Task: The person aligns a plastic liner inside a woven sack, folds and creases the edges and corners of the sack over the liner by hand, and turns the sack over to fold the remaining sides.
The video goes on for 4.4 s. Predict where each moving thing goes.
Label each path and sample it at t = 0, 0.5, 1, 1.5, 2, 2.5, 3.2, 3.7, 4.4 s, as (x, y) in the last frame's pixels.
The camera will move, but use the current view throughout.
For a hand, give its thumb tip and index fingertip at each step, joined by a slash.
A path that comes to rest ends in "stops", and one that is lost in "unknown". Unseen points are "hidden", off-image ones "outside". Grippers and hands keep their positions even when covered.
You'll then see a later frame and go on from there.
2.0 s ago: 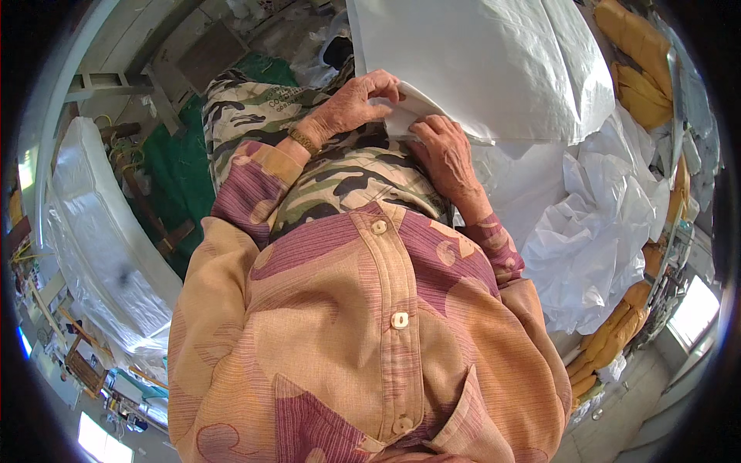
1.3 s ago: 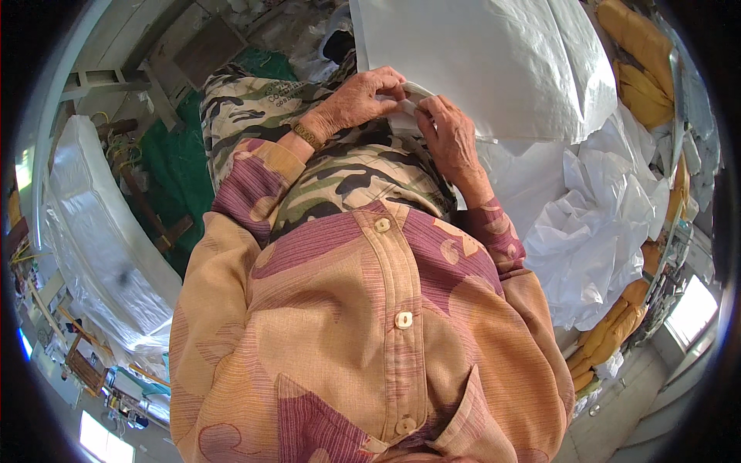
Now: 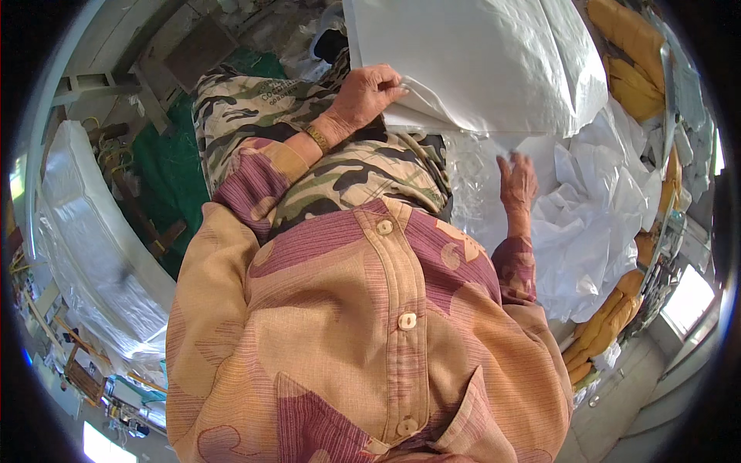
left hand: (406, 97)/(397, 91) (391, 96)/(389, 93) (399, 106)/(399, 98) (403, 101)/(399, 92) (401, 101)/(399, 94) (403, 99)/(404, 97) (396, 98)/(397, 92) (392, 110)/(394, 103) (389, 108)/(394, 102)
right hand: (506, 159)/(512, 157) (419, 126)/(420, 120) (424, 117)/(426, 114) (421, 110)/(426, 107) (409, 105)/(415, 100) (414, 92)/(426, 94) (420, 133)/(423, 124) (417, 121)/(422, 116) (411, 115)/(411, 109)

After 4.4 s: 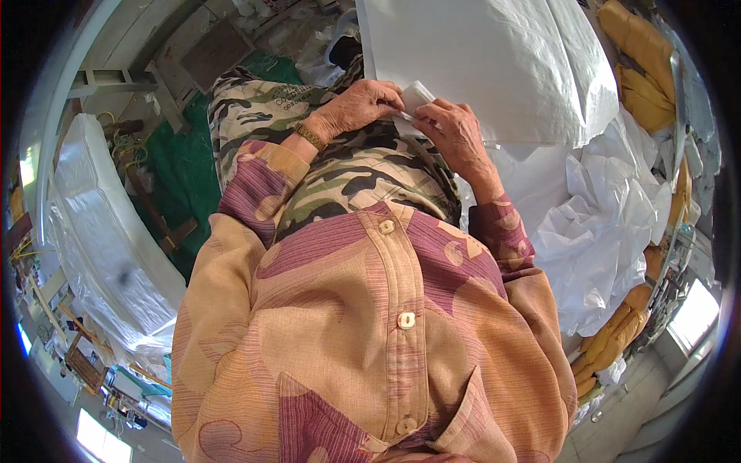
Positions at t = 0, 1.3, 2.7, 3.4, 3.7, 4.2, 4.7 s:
left hand: (397, 115)/(402, 110) (407, 115)/(407, 107) (406, 105)/(405, 104) (409, 113)/(408, 108) (411, 108)/(408, 103) (405, 104)/(401, 100) (394, 119)/(399, 108)
right hand: (418, 123)/(419, 117) (425, 113)/(427, 111) (420, 109)/(424, 107) (410, 107)/(418, 107) (440, 117)/(449, 120) (481, 142)/(484, 137) (425, 133)/(428, 127)

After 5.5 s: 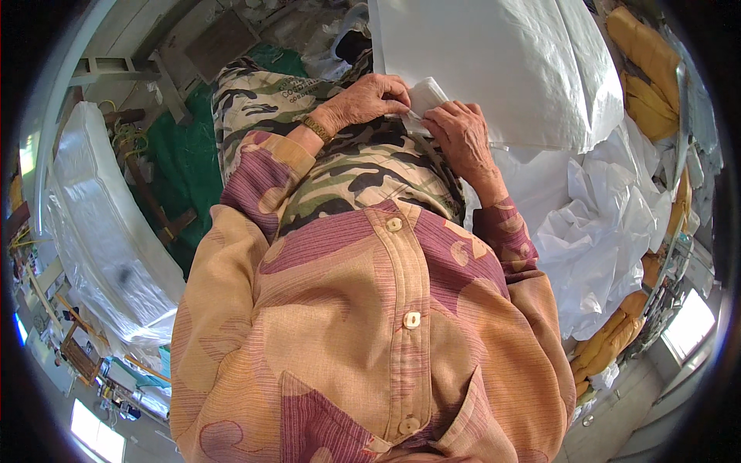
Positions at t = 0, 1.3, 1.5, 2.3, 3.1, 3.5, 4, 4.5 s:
left hand: (407, 113)/(405, 108) (417, 111)/(423, 106) (422, 112)/(429, 107) (410, 115)/(412, 107) (418, 108)/(412, 104) (414, 117)/(413, 107) stops
right hand: (427, 123)/(429, 120) (420, 108)/(429, 107) (429, 108)/(436, 113) (430, 122)/(432, 115) stops

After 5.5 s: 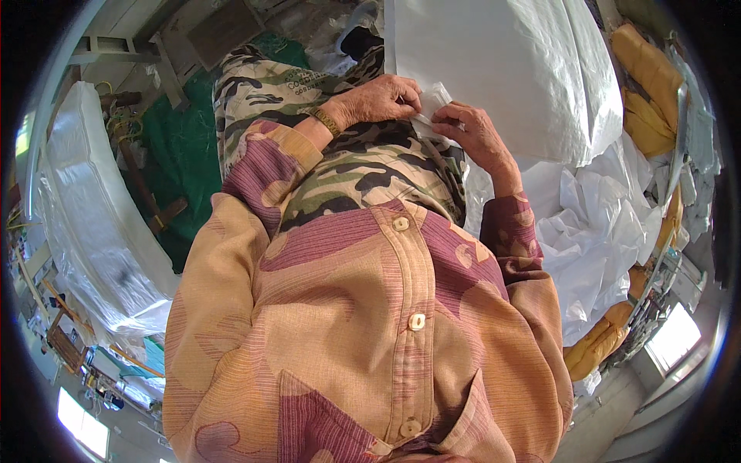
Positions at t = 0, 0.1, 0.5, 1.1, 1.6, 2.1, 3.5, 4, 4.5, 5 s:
left hand: (414, 116)/(417, 112) (415, 115)/(418, 112) (418, 113)/(417, 108) (423, 116)/(421, 110) (426, 108)/(421, 102) (417, 112)/(419, 104) (424, 115)/(423, 110) (434, 121)/(428, 117) (430, 107)/(422, 101) (411, 117)/(423, 100)
right hand: (438, 128)/(439, 121) (437, 129)/(439, 121) (437, 123)/(439, 117) (428, 113)/(434, 113) (496, 151)/(503, 157) (437, 141)/(440, 138) (428, 118)/(435, 113) (461, 122)/(467, 129) (515, 167)/(520, 172) (438, 143)/(444, 131)

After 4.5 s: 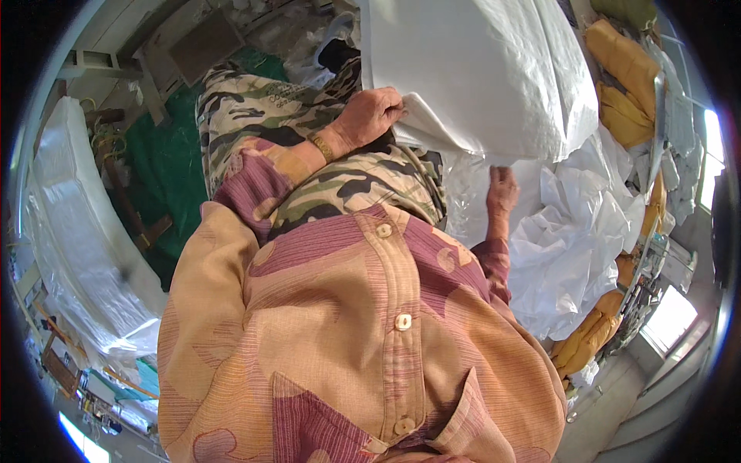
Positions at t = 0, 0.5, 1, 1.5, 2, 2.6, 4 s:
left hand: (407, 114)/(400, 108) (389, 124)/(401, 108) (392, 132)/(404, 117) (403, 124)/(406, 114) (408, 122)/(409, 115) (413, 120)/(408, 115) (399, 124)/(405, 109)
right hand: (494, 168)/(499, 172) (417, 149)/(422, 137) (416, 143)/(421, 134) (422, 134)/(425, 130) (420, 129)/(424, 126) (435, 127)/(437, 133) (419, 142)/(422, 134)

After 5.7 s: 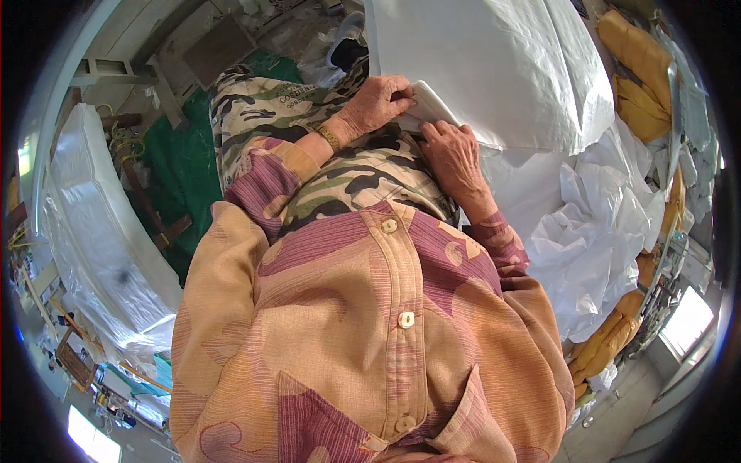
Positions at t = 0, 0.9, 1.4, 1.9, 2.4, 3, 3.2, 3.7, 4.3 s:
stack of white woven sacks: (487, 73) (484, 70) (484, 71) (483, 73) (483, 75) (486, 73) (485, 72) (492, 70) (487, 51)
left hand: (414, 102)/(406, 96) (401, 113)/(410, 99) (400, 107)/(411, 96) (404, 118)/(406, 107) (410, 114)/(409, 105) (413, 109)/(410, 104) (411, 103)/(407, 97) (415, 88)/(412, 80) (355, 73)/(357, 67)
right hand: (427, 142)/(429, 135) (437, 121)/(441, 119) (432, 139)/(435, 133) (429, 125)/(434, 122) (418, 117)/(425, 116) (447, 115)/(455, 120) (505, 145)/(510, 151) (527, 141)/(499, 142) (498, 100)/(485, 93)

